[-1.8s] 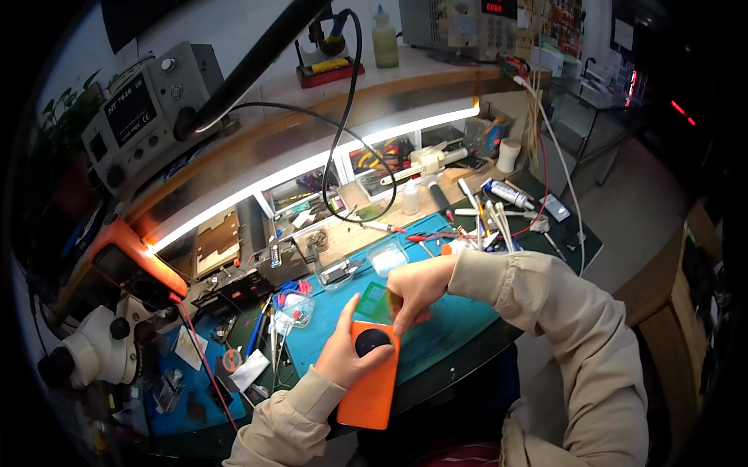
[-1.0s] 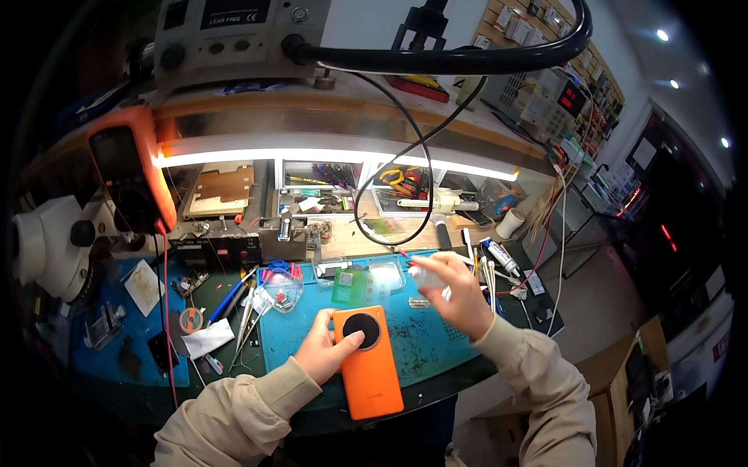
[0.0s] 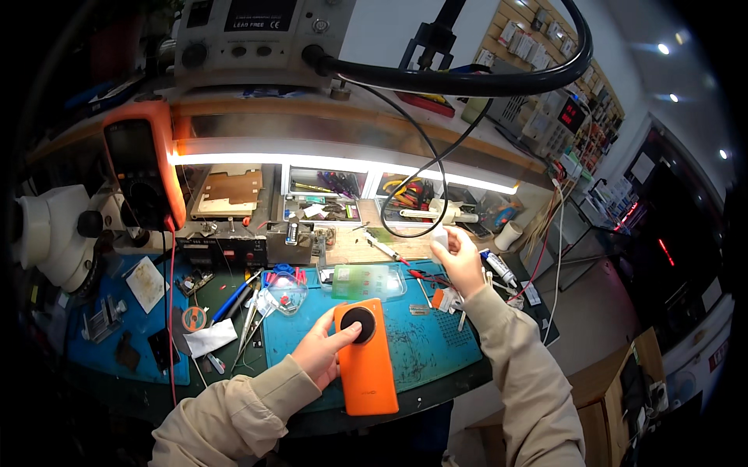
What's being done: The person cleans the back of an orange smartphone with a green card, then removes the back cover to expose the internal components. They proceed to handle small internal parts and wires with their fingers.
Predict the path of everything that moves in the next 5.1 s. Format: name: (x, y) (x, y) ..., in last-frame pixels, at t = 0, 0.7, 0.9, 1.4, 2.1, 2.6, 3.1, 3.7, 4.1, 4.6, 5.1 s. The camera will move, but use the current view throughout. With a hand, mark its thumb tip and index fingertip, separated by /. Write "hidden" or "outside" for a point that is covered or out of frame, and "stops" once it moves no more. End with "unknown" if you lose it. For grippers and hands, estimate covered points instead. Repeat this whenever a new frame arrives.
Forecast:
smartphone body: (366, 357) (338, 337) (338, 344) (335, 344) (334, 346) (330, 341) (331, 342) (329, 342) (332, 346) (334, 350) (328, 340)
orange phone back cover with white inside: (366, 357) (338, 337) (338, 344) (335, 344) (334, 346) (330, 341) (331, 342) (329, 342) (332, 346) (334, 350) (328, 340)
green plastic card: (352, 281) (382, 305) (392, 324) (394, 317) (400, 320) (407, 317) (407, 314) (407, 323) (409, 324) (403, 323) (413, 318)
small translucent dropper bottle: (441, 237) (420, 238) stops
left hand: (357, 323)/(351, 313) (356, 361)/(341, 297) (350, 365)/(350, 304) (354, 360)/(339, 307) (350, 364)/(350, 308) (352, 356)/(338, 301) (352, 356)/(339, 298) (349, 358)/(340, 303) (352, 362)/(345, 306) (345, 369)/(354, 315) (348, 356)/(345, 298)
right hand: (426, 247)/(436, 230) (408, 293)/(403, 291) (386, 356)/(384, 356) (378, 345)/(375, 345) (380, 351)/(379, 349) (376, 339)/(374, 339) (381, 337)/(374, 334) (376, 344)/(373, 342) (375, 344)/(373, 339) (372, 348)/(369, 347) (369, 339)/(366, 338)

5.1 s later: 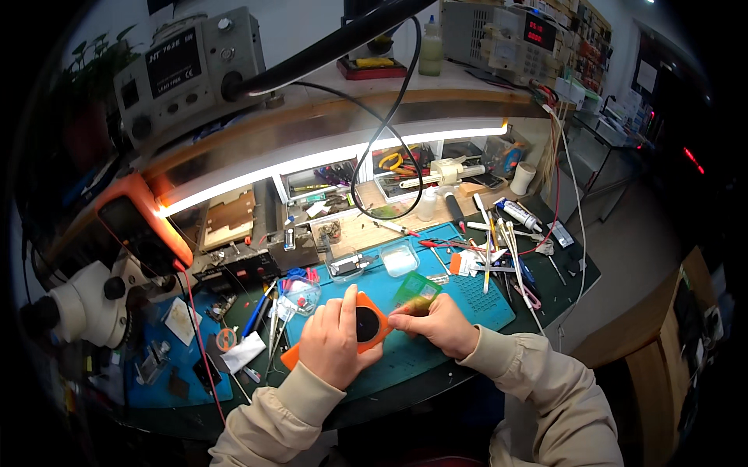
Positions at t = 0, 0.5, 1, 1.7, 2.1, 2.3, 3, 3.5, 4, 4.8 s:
smartphone body: (351, 330) (352, 333) (353, 330) (356, 336) (359, 340) (360, 340) (363, 345) (370, 297) (327, 307) (339, 316)
orange phone back cover with white inside: (351, 330) (352, 333) (353, 330) (356, 336) (359, 340) (360, 340) (363, 345) (370, 297) (327, 307) (339, 316)
green plastic card: (415, 295) (416, 294) (424, 289) (424, 289) (423, 290) (420, 286) (379, 280) (466, 269) (428, 307) (411, 320)
left hand: (376, 341)/(356, 287) (373, 344)/(358, 292) (376, 340)/(360, 286) (378, 346)/(364, 293) (379, 349)/(371, 301) (381, 349)/(374, 301) (386, 351)/(375, 307) (354, 312)/(304, 268) (322, 292)/(312, 274) (346, 304)/(334, 286)
right hand: (392, 322)/(391, 320) (387, 319)/(386, 318) (388, 309)/(385, 310) (387, 309)/(384, 308) (386, 312)/(383, 310) (386, 309)/(385, 310) (378, 312)/(384, 300) (409, 309)/(392, 296) (390, 336)/(385, 334) (384, 349)/(384, 350)

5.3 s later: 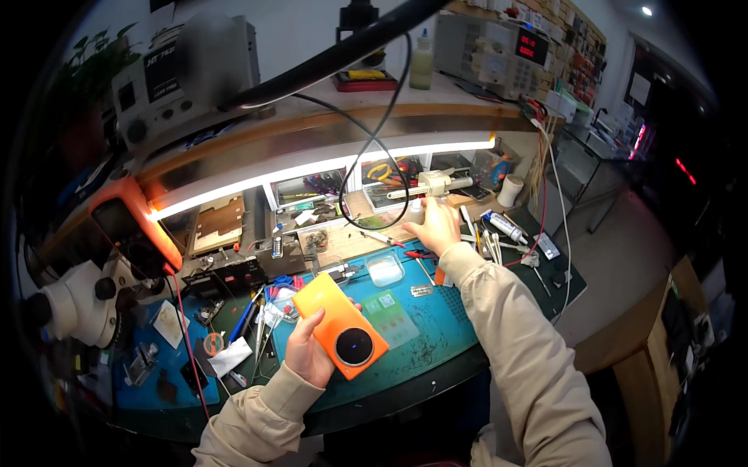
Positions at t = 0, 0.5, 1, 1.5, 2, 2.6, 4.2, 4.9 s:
smartphone body: (340, 326) (339, 324) (341, 324) (343, 325) (348, 330) (337, 326) (324, 314) (368, 337)
orange phone back cover with white inside: (340, 326) (339, 324) (341, 324) (343, 325) (348, 330) (337, 326) (324, 314) (366, 339)
green plastic card: (388, 318) (388, 318) (388, 318) (388, 318) (388, 318) (378, 342) (404, 323) (404, 323)
small translucent dropper bottle: (416, 214) (420, 316) (407, 332) (431, 214) (434, 212) (411, 216) stops
left hand: (321, 308)/(340, 296) (310, 303)/(339, 295) (311, 301)/(342, 296) (327, 308)/(341, 296) (336, 311)/(329, 290) (335, 306)/(301, 276) (323, 307)/(304, 276) (346, 331)/(310, 267)
right hand: (406, 223)/(423, 199) (440, 321)/(417, 301) (437, 333)/(407, 321) (426, 229)/(433, 205) (424, 232)/(430, 210) (379, 371)/(382, 369) (401, 332)/(419, 300) (388, 370)/(360, 321)

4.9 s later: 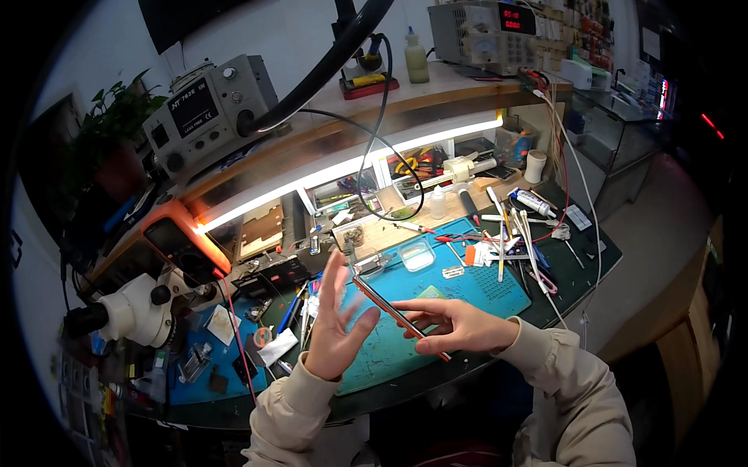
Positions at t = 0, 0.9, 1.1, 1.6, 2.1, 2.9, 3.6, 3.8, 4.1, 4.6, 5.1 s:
smartphone body: (400, 318) (384, 307) (399, 319) (400, 318) (406, 315) (417, 310) (420, 310) (420, 311) (423, 321) (423, 327) (419, 326)
orange phone back cover with white inside: (397, 320) (378, 312) (393, 319) (389, 321) (393, 321) (388, 323) (383, 330) (379, 336) (376, 346) (375, 349) (369, 347)
left hand: (375, 311)/(342, 258) (388, 324)/(356, 272) (406, 334)/(368, 277) (407, 332)/(377, 286) (401, 329)/(385, 284) (396, 329)/(387, 288) (390, 336)/(381, 296) (385, 343)/(379, 304) (380, 352)/(374, 317) (385, 346)/(382, 326) (375, 348)/(377, 326)
right hand: (417, 347)/(393, 305) (403, 350)/(395, 301) (414, 350)/(403, 304) (417, 347)/(405, 301) (427, 337)/(414, 302) (435, 323)/(415, 305) (445, 316)/(420, 314) (445, 316)/(419, 309) (442, 319)/(418, 309) (436, 326)/(416, 319) (434, 321)/(412, 316)

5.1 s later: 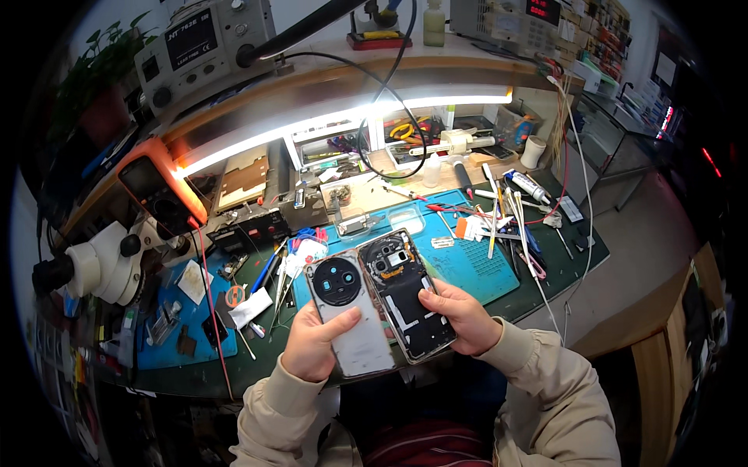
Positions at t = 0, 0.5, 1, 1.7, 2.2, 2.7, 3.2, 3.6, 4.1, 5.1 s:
smartphone body: (406, 295) (423, 274) (366, 313) (401, 291) stops
orange phone back cover with white inside: (349, 314) (299, 330) (304, 360) (288, 349) (276, 345) (272, 346) (279, 354) (290, 363) (322, 349) (240, 181)
green plastic card: (421, 269) (421, 269) (421, 269) (421, 269) (418, 270) (415, 270) (412, 271) (437, 259) (464, 227) (464, 227)
left hand: (356, 316)/(358, 292) (303, 328)/(298, 303) (309, 362)/(310, 334) (293, 357)/(292, 336) (278, 351)/(279, 334) (272, 350)/(275, 334) (283, 360)/(282, 325) (298, 371)/(296, 330) (327, 349)/(329, 321) (229, 179)/(234, 175)
right hand: (421, 292)/(396, 285) (463, 238)/(410, 267) (356, 295)/(357, 295) (398, 316)/(399, 300) (358, 312)/(361, 302) (356, 313)/(376, 307) (419, 280)/(407, 259) (438, 255)/(436, 236) (432, 312)/(421, 268) (439, 381)/(426, 361)

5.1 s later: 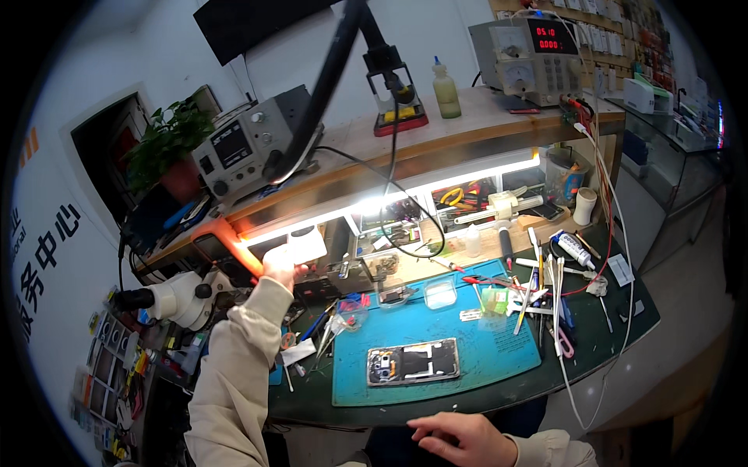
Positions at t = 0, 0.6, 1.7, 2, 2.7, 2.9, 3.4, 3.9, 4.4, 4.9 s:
slim precision screwdriver: hidden hidden hidden hidden (531, 257) (520, 262) (463, 310) (459, 312) (423, 319) (435, 312)
left hand: (291, 244)/(297, 240) (306, 243)/(291, 236) (401, 391)/(400, 335) (412, 386)/(409, 331) (396, 347)/(400, 325) (401, 347)/(405, 324) (374, 334)/(378, 323) (379, 461)/(406, 459) (377, 433)/(413, 416) (396, 391)/(397, 341)
right hand: (424, 442)/(416, 423) (470, 406)/(468, 382) (542, 258)/(552, 254) (553, 259)/(560, 256) (522, 233)/(535, 230) (515, 239)/(523, 229) (468, 299)/(468, 270) (459, 311)/(458, 284) (425, 321)/(415, 294) (438, 309)/(432, 284)

